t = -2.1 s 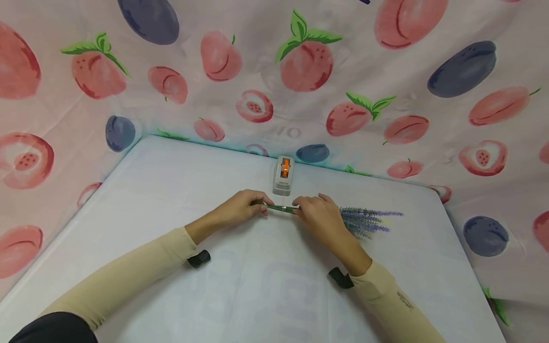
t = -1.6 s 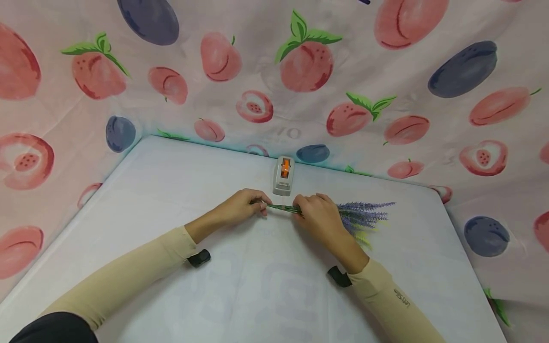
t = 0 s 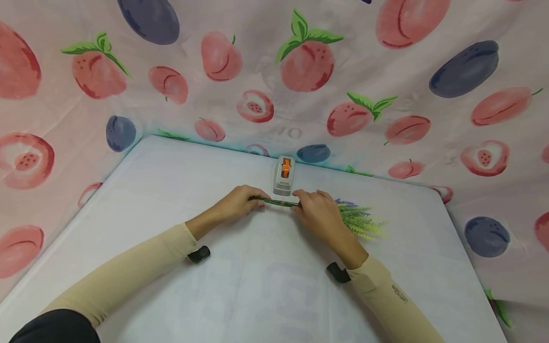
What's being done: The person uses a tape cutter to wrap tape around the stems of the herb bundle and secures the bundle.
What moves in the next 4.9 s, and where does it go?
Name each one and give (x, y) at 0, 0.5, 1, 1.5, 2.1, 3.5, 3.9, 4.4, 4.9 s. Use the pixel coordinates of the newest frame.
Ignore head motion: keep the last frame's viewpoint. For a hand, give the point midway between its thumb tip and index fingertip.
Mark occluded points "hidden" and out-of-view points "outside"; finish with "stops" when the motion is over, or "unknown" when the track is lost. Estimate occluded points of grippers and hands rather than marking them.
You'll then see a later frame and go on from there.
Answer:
purple and green herb bundle: (347, 215) (346, 206) (348, 211) (348, 211) (346, 211) (344, 201) (343, 204) (342, 199) (341, 197)
left hand: (269, 203) (268, 200) (268, 199) (268, 198) (267, 196) (266, 194) (265, 192) stops

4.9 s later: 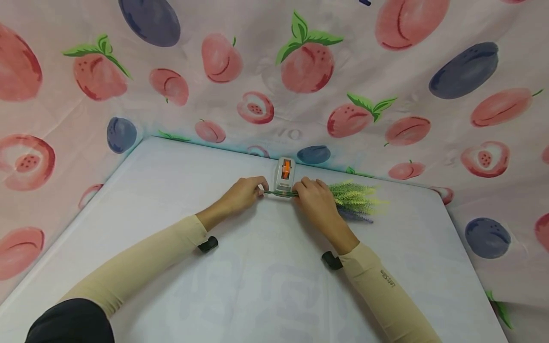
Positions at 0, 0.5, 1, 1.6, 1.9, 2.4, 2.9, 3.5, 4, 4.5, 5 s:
left hand: (266, 191) (274, 189) stops

